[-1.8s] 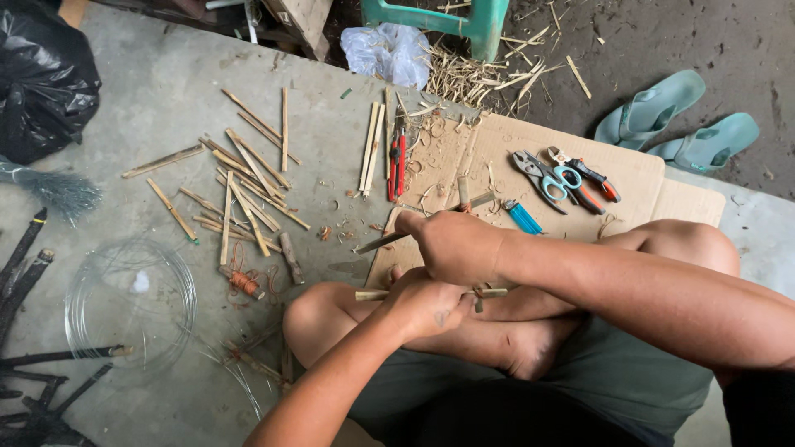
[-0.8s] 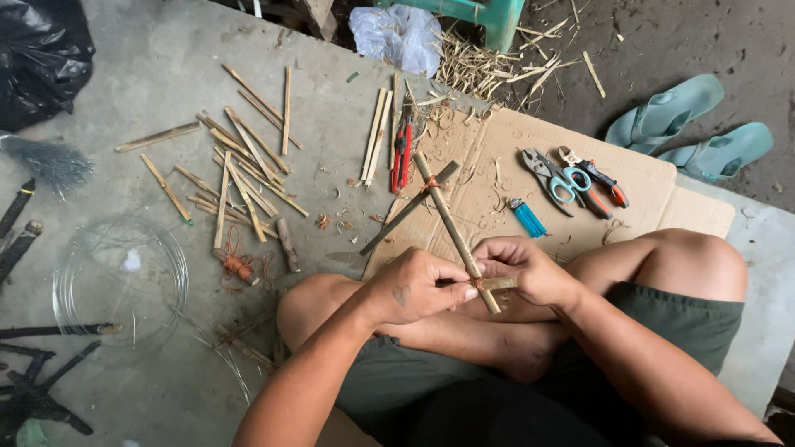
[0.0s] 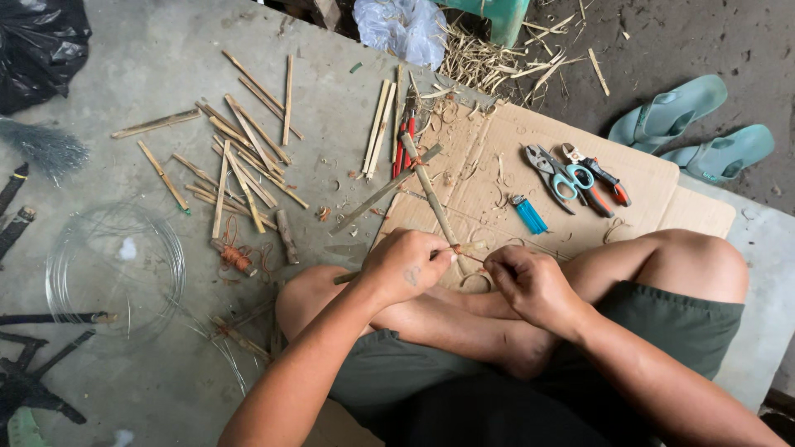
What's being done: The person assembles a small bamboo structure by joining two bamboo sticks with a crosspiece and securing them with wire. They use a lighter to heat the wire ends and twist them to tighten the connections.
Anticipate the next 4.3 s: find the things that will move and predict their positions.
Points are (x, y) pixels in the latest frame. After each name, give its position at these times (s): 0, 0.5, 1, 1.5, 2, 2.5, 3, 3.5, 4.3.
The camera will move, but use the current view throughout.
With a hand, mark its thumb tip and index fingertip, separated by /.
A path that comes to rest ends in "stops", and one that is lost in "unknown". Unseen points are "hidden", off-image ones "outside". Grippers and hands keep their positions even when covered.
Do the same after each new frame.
tied bamboo stick frame: (436, 206) (439, 217) (442, 209) (441, 193) (481, 212) (442, 202) (429, 201) (438, 203) (437, 215)
left hand: (453, 254)/(447, 256) (453, 251)/(444, 263) (452, 233)/(441, 260) (456, 239)/(447, 248) (460, 270)/(452, 275) (466, 284)/(462, 281) (477, 276)/(467, 272) (445, 226)/(450, 227) (447, 242)/(450, 242)
right hand: (493, 271)/(489, 267) (510, 257)/(513, 250) (495, 235)/(493, 237) (493, 260)/(493, 253) (495, 268)/(482, 257) (464, 244)/(471, 237) (463, 242)/(471, 237) (485, 236)/(464, 211) (476, 246)/(467, 239)

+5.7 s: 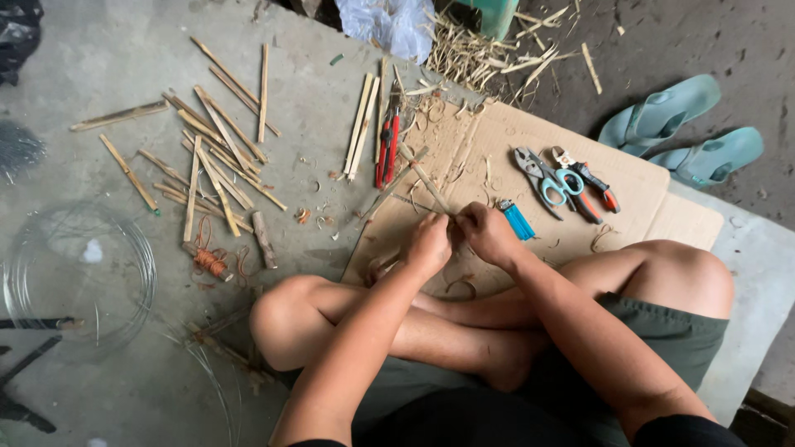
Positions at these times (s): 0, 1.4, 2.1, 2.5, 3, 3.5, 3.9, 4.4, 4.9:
tied bamboo stick frame: (432, 192) (408, 199) (412, 203) stops
left hand: (447, 232)/(445, 224) (455, 208)/(447, 201) (453, 213)/(457, 210) (461, 214)/(459, 208) (459, 211)/(456, 213) (459, 210)/(453, 211) (458, 214)/(456, 218) (457, 213)/(453, 200) (459, 225)/(453, 188)
right hand: (461, 221)/(463, 220) (470, 203)/(476, 203) (472, 211)/(470, 207) (469, 214)/(468, 210) (476, 205)/(471, 205) (512, 185)/(486, 187) (470, 222)/(465, 206) (469, 214)/(464, 207) (468, 216)/(467, 216)

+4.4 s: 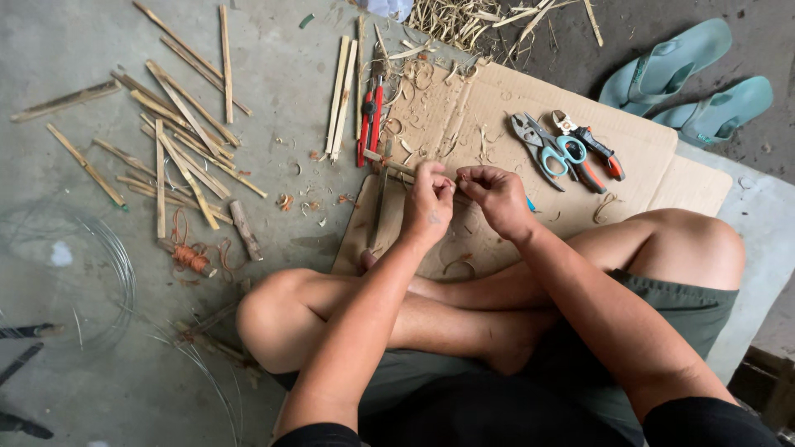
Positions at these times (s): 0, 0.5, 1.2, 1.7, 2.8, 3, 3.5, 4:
tied bamboo stick frame: (404, 175) (404, 176) (402, 178) (407, 174) (421, 169) (414, 173) (404, 187) (407, 188)
left hand: (450, 184)/(444, 170) (452, 196)/(443, 157) (446, 189)/(446, 188) (454, 195)/(451, 193) (459, 198)/(453, 192) (456, 197)/(453, 196) (443, 196)/(441, 197) (448, 203)/(445, 200)
right hand: (463, 184)/(457, 176) (461, 186)/(461, 186) (460, 198)/(460, 195) (460, 187)/(465, 182) (466, 192)/(465, 197) (462, 194)/(463, 201) (469, 188)/(467, 184) (462, 198)/(458, 192)

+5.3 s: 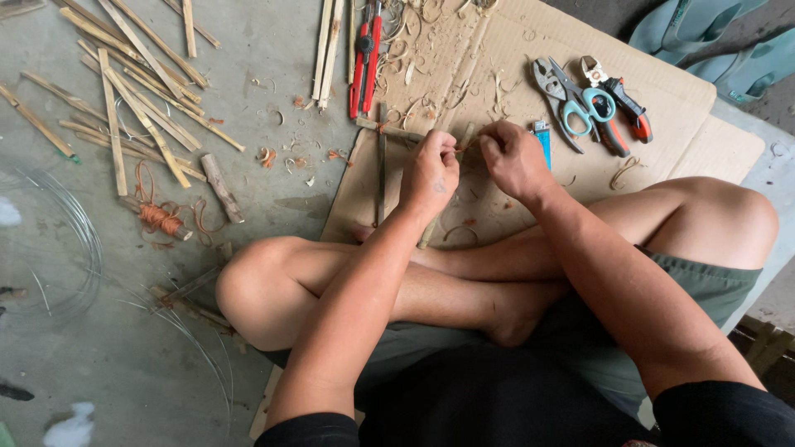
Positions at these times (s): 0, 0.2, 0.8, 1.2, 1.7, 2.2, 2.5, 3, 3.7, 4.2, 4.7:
tied bamboo stick frame: (407, 137) (407, 137) (402, 142) (400, 152) (400, 139) (400, 144) (405, 120) (403, 132) (399, 149) (383, 179) (385, 184)
left hand: (449, 152)/(449, 142) (450, 149)/(452, 138) (453, 142)/(447, 147) (459, 140)/(454, 152) (458, 142)/(450, 154) (460, 147)/(451, 157) (464, 139)/(453, 146) (463, 144)/(461, 136) (458, 177)/(462, 140) (437, 207)/(438, 174) (434, 212)/(441, 179)
right hand: (483, 142)/(482, 139) (467, 146)/(474, 140) (466, 139)/(469, 136) (469, 130)/(474, 129) (469, 134)/(473, 134) (471, 136)/(477, 135) (474, 140)/(482, 133) (478, 144)/(480, 138) (478, 183)/(480, 179) (454, 220)/(451, 216) (448, 216)/(449, 215)

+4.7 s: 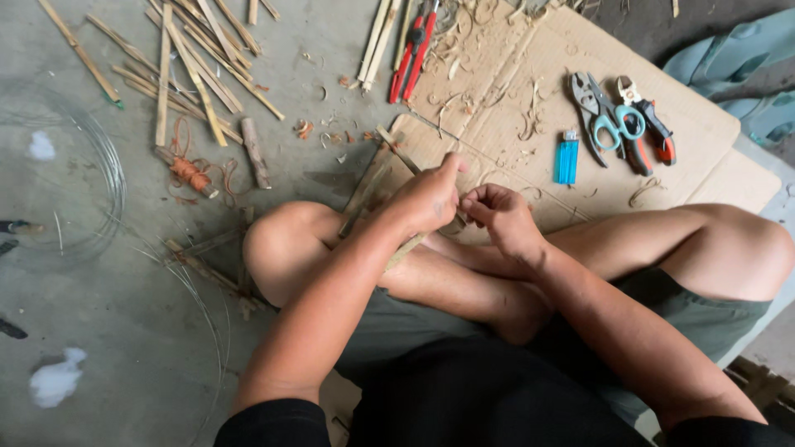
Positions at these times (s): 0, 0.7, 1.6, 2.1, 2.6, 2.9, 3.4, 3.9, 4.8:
tied bamboo stick frame: (407, 166) (407, 165) (413, 156) (414, 146) (413, 146) (413, 150) (409, 148) stops
left hand: (451, 199)/(462, 167) (446, 198)/(453, 162) (451, 179)/(466, 154) (464, 186)/(460, 177) (459, 184)/(454, 184) (456, 184)/(450, 183) (456, 189)/(449, 186) (460, 191)/(453, 187) (457, 186)/(456, 184)
right hand: (464, 204)/(465, 204) (459, 204)/(461, 205) (471, 185)/(471, 192) (472, 176)/(471, 188) (468, 177)/(469, 186) (479, 174)/(483, 171) (477, 178)/(481, 175) (476, 175)/(478, 178) (465, 180)/(470, 185)

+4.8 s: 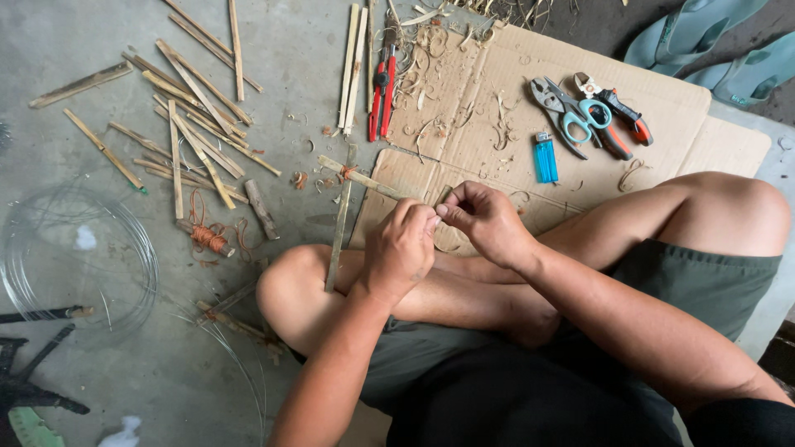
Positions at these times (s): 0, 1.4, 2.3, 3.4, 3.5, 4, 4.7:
tied bamboo stick frame: (381, 189) (380, 185) (387, 184) (462, 176) (451, 178) (422, 283) (424, 283)
left hand: (432, 217)/(431, 216) (430, 197)/(425, 193) (417, 198)/(412, 177) (451, 196)/(470, 162) (447, 199)/(465, 173) (428, 222)/(427, 216) (397, 227)/(394, 221)
right hand: (442, 209)/(448, 213) (443, 202)/(445, 194) (445, 211)/(436, 205) (493, 201)/(469, 188) (484, 207)/(462, 196) (441, 221)/(439, 218) (416, 233)/(407, 228)

